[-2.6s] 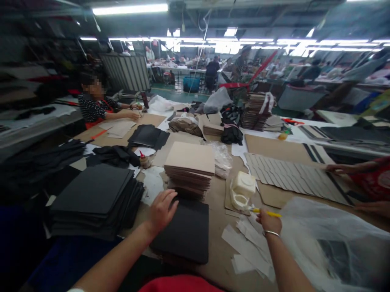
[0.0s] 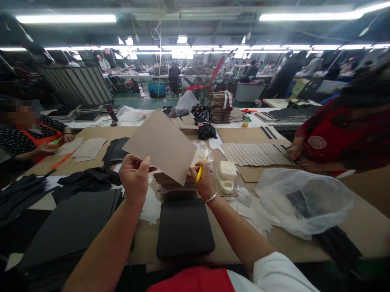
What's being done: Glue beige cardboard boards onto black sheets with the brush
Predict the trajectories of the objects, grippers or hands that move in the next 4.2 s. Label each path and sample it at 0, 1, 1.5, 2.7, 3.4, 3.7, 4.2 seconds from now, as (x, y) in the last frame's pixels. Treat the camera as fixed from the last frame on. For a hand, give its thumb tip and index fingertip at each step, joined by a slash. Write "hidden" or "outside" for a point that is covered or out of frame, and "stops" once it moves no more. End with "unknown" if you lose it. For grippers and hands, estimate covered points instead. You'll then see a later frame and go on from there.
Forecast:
yellow-handled glue brush: (201, 170) (215, 218) (212, 217) (211, 214) (206, 211) (224, 211) (184, 202)
beige cardboard board: (161, 147) (183, 221) stops
left hand: (149, 156)/(142, 162) (160, 228)/(159, 230) (160, 228)/(159, 229) (159, 229)/(158, 230) (172, 227)/(175, 221) (178, 235)/(179, 219) (178, 234)/(181, 220)
right hand: (191, 168)/(196, 166) (206, 221)/(210, 219) (204, 219)/(208, 217) (204, 220)/(206, 215) (206, 224)/(198, 214) (215, 209)/(216, 205) (179, 200)/(180, 202)

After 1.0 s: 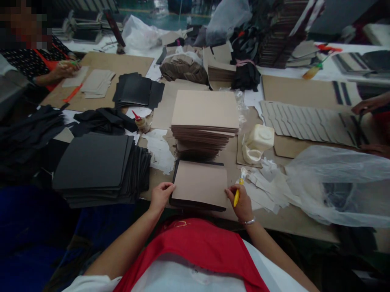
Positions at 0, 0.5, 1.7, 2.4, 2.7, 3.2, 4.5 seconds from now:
yellow-handled glue brush: (239, 190) (234, 187) (232, 183) (227, 179) (252, 185) (206, 168) (242, 177)
left hand: (176, 185)/(174, 186) (175, 184)/(174, 184) (174, 185)/(173, 185) (188, 186)/(191, 181) (193, 194)/(195, 180) (193, 193)/(197, 181) (213, 200)/(218, 190)
right hand: (228, 190)/(232, 189) (224, 187)/(227, 185) (222, 187)/(225, 183) (224, 191)/(217, 180) (242, 181)/(243, 177) (201, 165)/(201, 166) (243, 174)/(235, 173)

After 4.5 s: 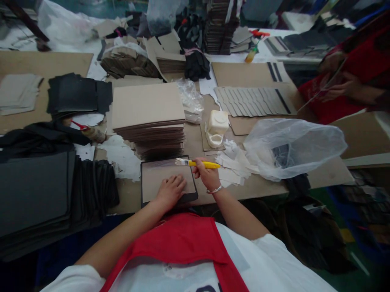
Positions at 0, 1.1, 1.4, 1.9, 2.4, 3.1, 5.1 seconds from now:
yellow-handled glue brush: (199, 164) (217, 181) (220, 179) (213, 167) (194, 159) (192, 157) (196, 178)
black sheet: (30, 188) (30, 188) (30, 188) (30, 188) (30, 188) (30, 188) (111, 200)
white strip: hidden (212, 178) (215, 179) (200, 165) (165, 168) (163, 163) (165, 167)
left hand: (183, 192)/(187, 181) (183, 192)/(186, 182) (185, 190)/(185, 178) (196, 163)/(198, 164) (148, 169)/(148, 174) (147, 164)/(146, 169) (81, 220)/(77, 211)
right hand: (198, 160)/(193, 162) (215, 180)/(212, 178) (216, 178)/(215, 176) (204, 170)/(207, 165) (185, 163)/(188, 158) (183, 160)/(185, 155) (187, 181)/(189, 173)

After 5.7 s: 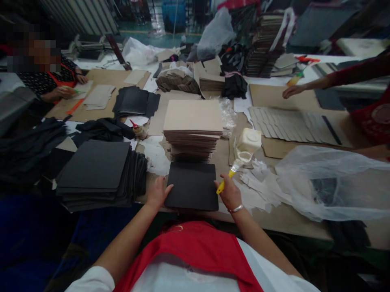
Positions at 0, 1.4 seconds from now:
yellow-handled glue brush: (227, 179) (237, 111)
left hand: (170, 186)/(165, 186) (205, 136)/(204, 128)
right hand: (219, 184)/(222, 178) (233, 107)/(232, 113)

